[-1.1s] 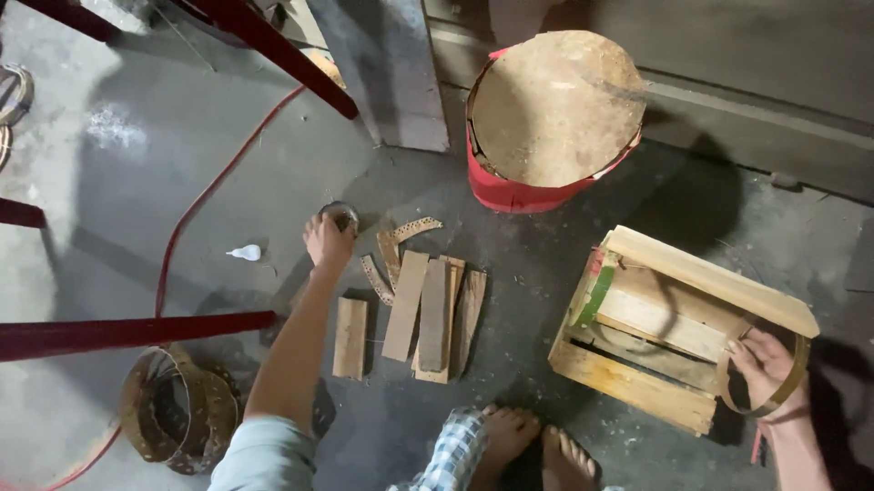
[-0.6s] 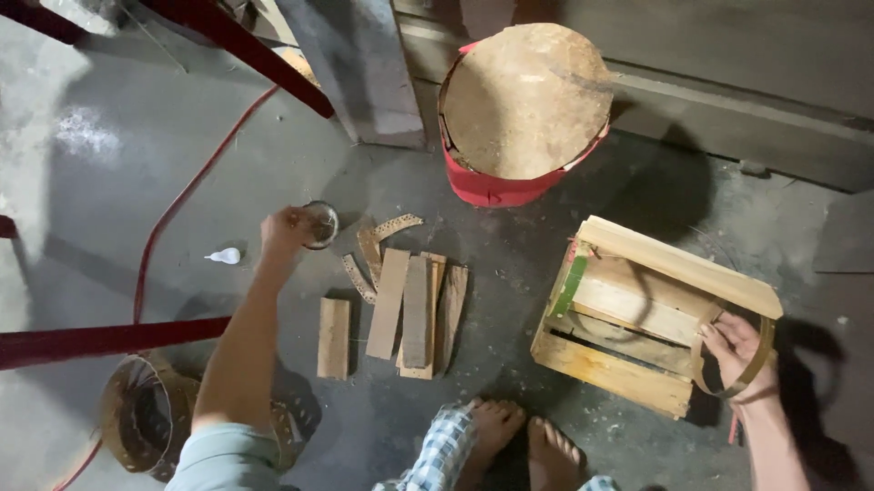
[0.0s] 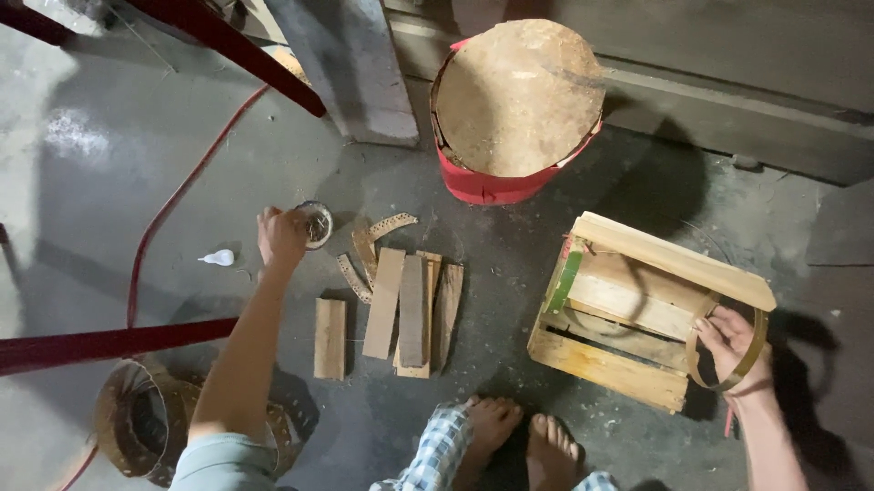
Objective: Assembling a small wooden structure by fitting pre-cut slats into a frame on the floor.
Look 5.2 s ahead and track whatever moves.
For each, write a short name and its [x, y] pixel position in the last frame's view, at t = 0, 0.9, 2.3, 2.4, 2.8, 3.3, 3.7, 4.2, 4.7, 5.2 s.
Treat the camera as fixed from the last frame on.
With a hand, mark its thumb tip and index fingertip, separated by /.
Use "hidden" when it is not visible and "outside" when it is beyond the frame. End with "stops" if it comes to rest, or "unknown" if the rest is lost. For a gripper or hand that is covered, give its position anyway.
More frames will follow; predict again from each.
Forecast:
left hand: [298, 223]/[305, 217] [319, 232]/[317, 224] [301, 227]/[304, 223] [299, 228]/[301, 223] [299, 232]/[302, 226] [296, 232]/[300, 226] [298, 227]/[301, 223] [298, 230]/[298, 229] [316, 224]/[315, 224] [310, 224]/[306, 222]

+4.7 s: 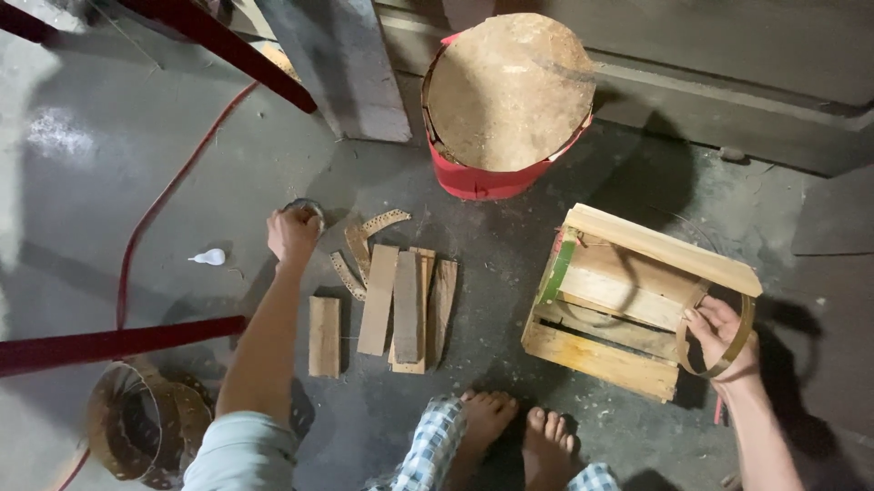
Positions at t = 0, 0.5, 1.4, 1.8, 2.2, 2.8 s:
left hand: [311, 222]/[311, 223] [305, 222]/[302, 220] [286, 227]/[292, 219] [290, 226]/[293, 215] stops

